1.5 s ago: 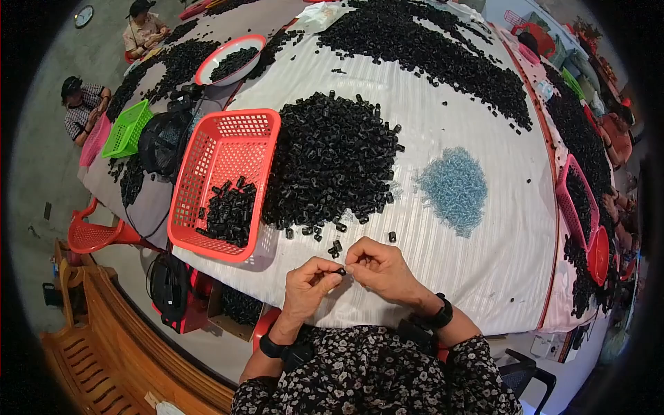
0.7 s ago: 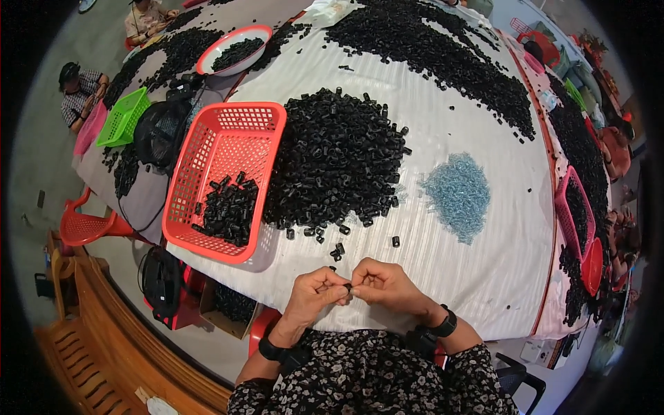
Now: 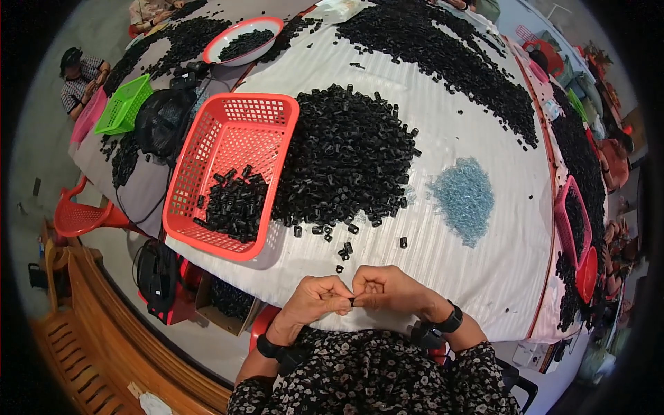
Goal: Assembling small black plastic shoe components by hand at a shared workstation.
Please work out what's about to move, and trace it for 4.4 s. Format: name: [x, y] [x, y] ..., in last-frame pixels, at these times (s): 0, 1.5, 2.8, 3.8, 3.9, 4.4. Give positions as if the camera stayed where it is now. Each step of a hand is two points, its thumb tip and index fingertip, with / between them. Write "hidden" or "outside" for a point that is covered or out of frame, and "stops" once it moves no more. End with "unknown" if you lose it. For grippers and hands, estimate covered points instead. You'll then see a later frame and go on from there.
small black plastic shell: [352, 301] [306, 289] [347, 265] [348, 265] [348, 266] hidden
small black plastic insert: [339, 269] [342, 252] [357, 260] hidden hidden hidden
left hand: [348, 302]/[349, 298] [304, 290]/[306, 286] [344, 271]/[344, 264] [343, 269]/[344, 266] [346, 269]/[345, 267] [342, 267]/[340, 269]
right hand: [356, 306]/[361, 298] [348, 273]/[344, 268] [361, 263]/[361, 260] [357, 267]/[355, 259] [355, 271]/[354, 264] [353, 279]/[350, 267]

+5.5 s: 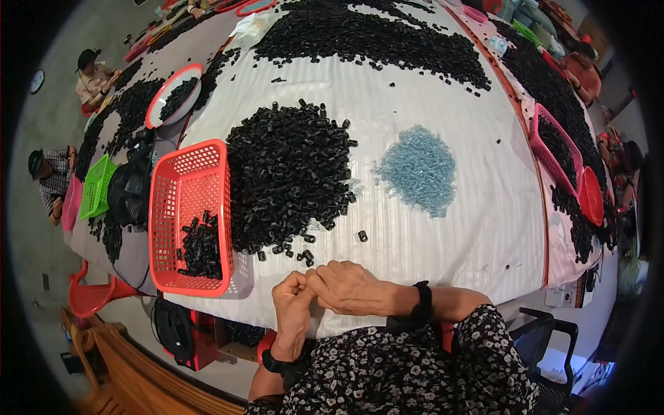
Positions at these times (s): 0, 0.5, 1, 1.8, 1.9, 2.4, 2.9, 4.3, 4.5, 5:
small black plastic shell: [362, 236] [362, 236] [362, 236] [362, 236] [362, 236] [347, 247] [360, 236] [351, 241] [347, 240] [360, 242]
tiny translucent blue piece: hidden hidden hidden hidden hidden [367, 196] [368, 204] [352, 222] stops
left hand: [317, 281]/[313, 287] [315, 276]/[315, 274] [261, 273]/[252, 258] [337, 258]/[343, 247] [353, 253]/[362, 240] [338, 252]/[337, 250] [347, 242]/[352, 234] [349, 228]/[350, 236] [346, 228]/[348, 236] [356, 244]/[353, 239]
right hand: [324, 289]/[319, 276] [325, 285]/[320, 269] [379, 186]/[376, 181] [370, 194]/[376, 195] [370, 194]/[375, 194] [372, 197]/[369, 194] [371, 198]/[372, 205] [358, 224]/[353, 221] [360, 221]/[355, 214] [372, 199]/[369, 207]

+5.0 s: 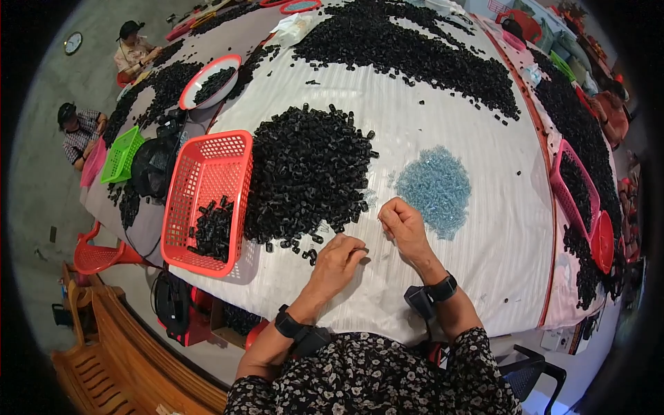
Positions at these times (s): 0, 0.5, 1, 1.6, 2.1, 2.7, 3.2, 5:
small black plastic shell: [365, 250] [312, 268] [300, 276] [301, 298] [287, 291] [194, 278] [197, 278] [294, 259]
tiny translucent blue piece: [364, 229] [363, 232] [304, 270] hidden hidden hidden hidden hidden
left hand: [361, 252]/[359, 246] [307, 267]/[309, 260] [299, 277]/[304, 268] [303, 297]/[308, 294] [288, 292]/[292, 289] [198, 282]/[195, 273] [200, 279]/[196, 269] [297, 263]/[294, 264]
right hand: [383, 211]/[380, 218] [367, 232]/[364, 229] [314, 272]/[308, 266] [313, 295]/[310, 294] [309, 285]/[298, 274] [304, 248]/[301, 244] [303, 243]/[295, 238] [305, 268]/[303, 259]

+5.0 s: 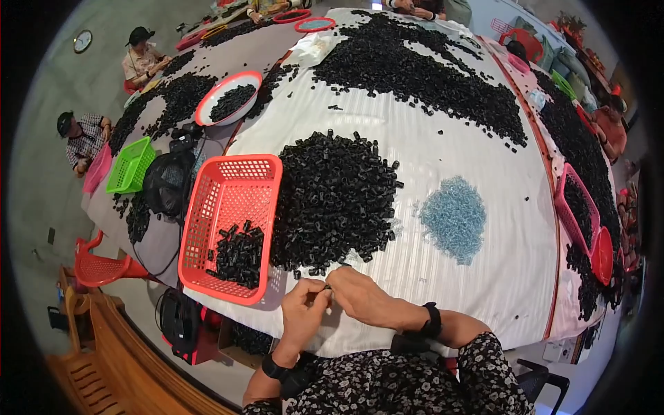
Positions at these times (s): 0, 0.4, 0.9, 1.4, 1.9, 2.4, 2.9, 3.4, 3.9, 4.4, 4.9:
small black plastic shell: [327, 287] hidden hidden hidden [308, 292] hidden hidden hidden hidden hidden hidden
tiny translucent blue piece: hidden hidden hidden hidden hidden hidden hidden [348, 270] [358, 264] stops
left hand: [326, 291]/[324, 292] [328, 294]/[323, 296] [331, 298]/[324, 302] [331, 295]/[329, 293] [306, 295]/[308, 284] [236, 268]/[226, 261] [310, 286]/[310, 277] [321, 285]/[325, 271] [343, 292]/[344, 282] [331, 255]/[336, 241] [330, 240]/[330, 231]
right hand: [335, 296]/[335, 288] [331, 307]/[327, 288] [329, 309]/[328, 295] [331, 308]/[328, 286] [400, 246]/[396, 240] [397, 229]/[402, 223] [383, 239]/[380, 234] [355, 273]/[353, 268] [363, 266]/[362, 263] stops

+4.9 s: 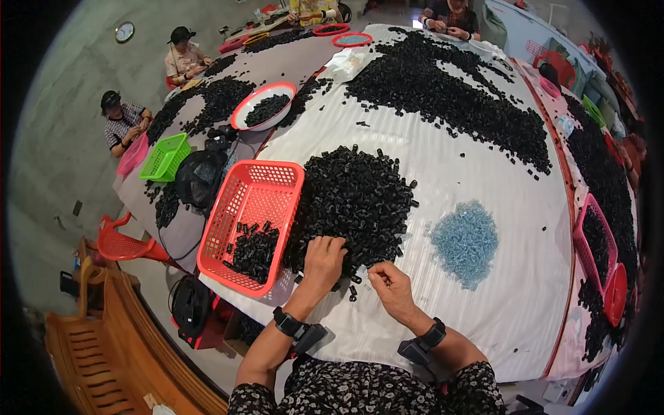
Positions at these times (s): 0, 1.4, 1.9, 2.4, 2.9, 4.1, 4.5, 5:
small black plastic shell: hidden [329, 298] [335, 302] [334, 308] [341, 318] [332, 317] [330, 315] [310, 299]
tiny translucent blue piece: [368, 273] [351, 283] [339, 298] hidden hidden hidden hidden hidden
left hand: [342, 249]/[343, 240] [329, 302]/[330, 297] [333, 306]/[335, 300] [333, 311]/[335, 306] [338, 322]/[342, 319] [330, 319]/[335, 316] [329, 318]/[334, 315] [308, 301]/[313, 297]
right hand: [372, 275]/[371, 274] [355, 288]/[355, 286] [344, 300]/[342, 296] [339, 307]/[339, 305] [343, 320]/[345, 316] [336, 316]/[338, 317] [335, 319]/[335, 314] [347, 302]/[340, 292]

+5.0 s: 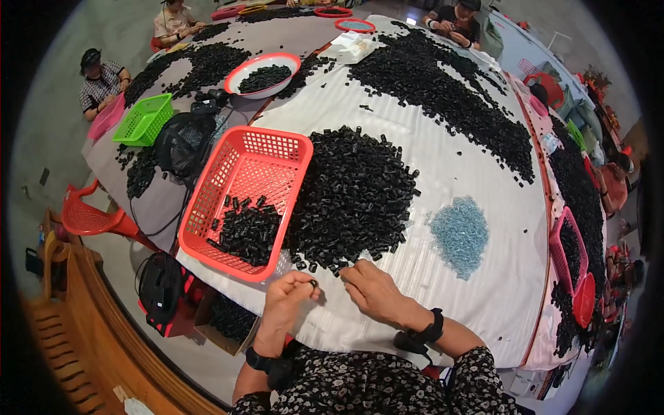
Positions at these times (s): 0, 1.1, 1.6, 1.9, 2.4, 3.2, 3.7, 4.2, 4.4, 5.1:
small black plastic shell: [313, 283] [309, 291] [316, 290] [305, 290] [305, 293] [326, 288] [333, 288] [339, 290] [337, 292] hidden
left hand: [311, 285]/[316, 281] [306, 292]/[309, 288] [311, 293]/[313, 288] [303, 293]/[305, 288] [302, 293]/[304, 290] [321, 292]/[323, 287] [332, 291]/[331, 287] [338, 295]/[338, 290] stops
right hand: [351, 287]/[345, 277] [349, 275]/[343, 269] [351, 273]/[347, 267] [339, 275]/[343, 271] [330, 275]/[327, 270] [352, 287]/[346, 283] [352, 290]/[350, 286] [349, 293]/[345, 286] [346, 298]/[348, 291] [343, 302]/[346, 294]

